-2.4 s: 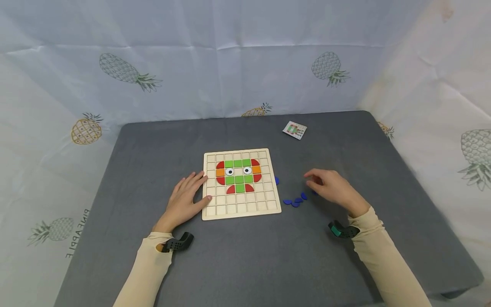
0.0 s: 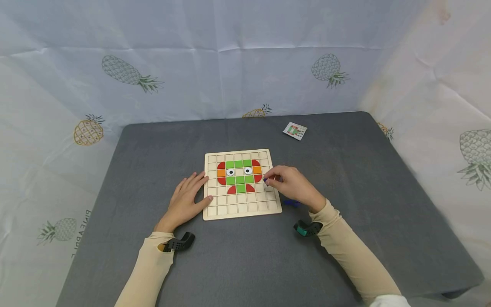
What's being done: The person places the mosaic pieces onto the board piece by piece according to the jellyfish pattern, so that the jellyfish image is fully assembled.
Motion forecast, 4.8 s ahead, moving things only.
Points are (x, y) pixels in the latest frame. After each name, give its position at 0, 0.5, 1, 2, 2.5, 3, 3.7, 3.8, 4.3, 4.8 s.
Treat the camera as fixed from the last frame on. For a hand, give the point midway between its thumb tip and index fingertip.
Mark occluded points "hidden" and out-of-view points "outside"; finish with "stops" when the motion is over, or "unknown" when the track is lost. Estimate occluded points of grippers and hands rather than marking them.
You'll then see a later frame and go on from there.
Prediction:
blue semicircle mosaic piece: (266, 181) (253, 191) (249, 196) stops
right hand: (265, 183) (251, 192) (250, 198) (253, 200) (261, 188) (285, 181) (303, 192) (303, 192) (303, 201) (302, 193)

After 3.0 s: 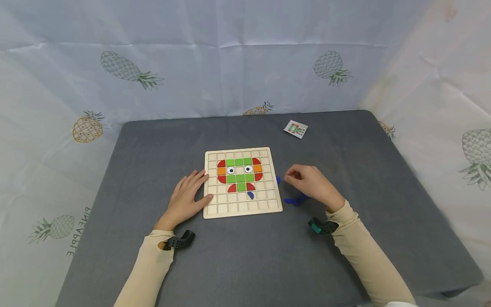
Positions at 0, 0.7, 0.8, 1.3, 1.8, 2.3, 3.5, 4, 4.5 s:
blue semicircle mosaic piece: (305, 196) (305, 196) (305, 196) (305, 195) (303, 192) (286, 182) (255, 200) (252, 204) (253, 205)
right hand: (286, 180) (304, 191) (304, 191) (304, 200) (303, 192) (284, 183) (257, 201) (255, 207) (256, 202)

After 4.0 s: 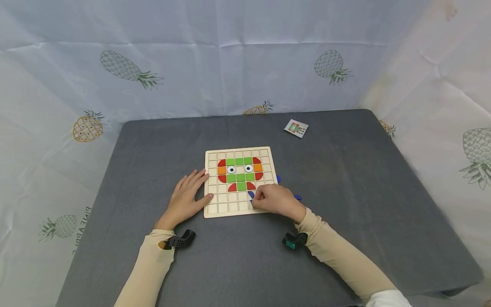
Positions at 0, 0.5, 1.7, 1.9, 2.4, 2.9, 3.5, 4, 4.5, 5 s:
blue semicircle mosaic piece: (278, 179) (278, 179) (279, 178) (279, 178) (266, 177) (245, 189) (241, 195) stops
right hand: (255, 206) (256, 201) (278, 180) (279, 181) (265, 181) (245, 192) (239, 197) (240, 197) (240, 197) (247, 189)

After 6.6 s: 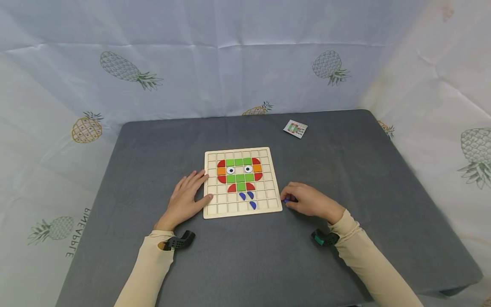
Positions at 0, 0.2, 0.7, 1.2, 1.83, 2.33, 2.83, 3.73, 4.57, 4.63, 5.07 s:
blue semicircle mosaic piece: (285, 201) (284, 198) (275, 188) (259, 191) (242, 202) stops
right hand: (284, 205) (284, 201) (275, 191) (256, 192) (240, 205) (239, 206) (239, 204) (254, 190) (288, 194) (290, 197) (295, 206)

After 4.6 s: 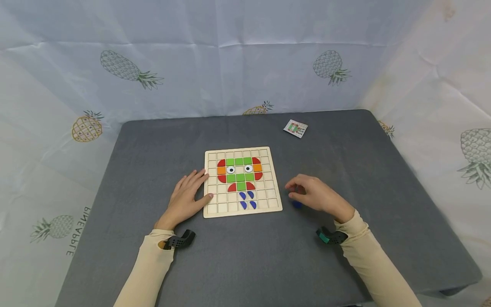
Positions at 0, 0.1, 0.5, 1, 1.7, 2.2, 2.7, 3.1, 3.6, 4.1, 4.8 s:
blue semicircle mosaic piece: (297, 206) (297, 206) (296, 204) (291, 193) (279, 175) (255, 177) (236, 184) (234, 194) stops
right hand: (289, 194) (290, 196) (296, 205) (290, 195) (280, 178) (253, 175) (234, 183) (230, 193) (230, 196) (230, 193) (248, 179)

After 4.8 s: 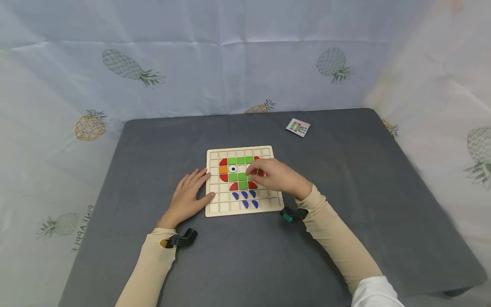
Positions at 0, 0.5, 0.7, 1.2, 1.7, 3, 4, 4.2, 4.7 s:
blue semicircle mosaic piece: (291, 188) (291, 188) (290, 187) (289, 184) hidden (252, 176) (237, 205) stops
right hand: (250, 178) (281, 178) (287, 184) (288, 188) (288, 184) (249, 176) (232, 204) stops

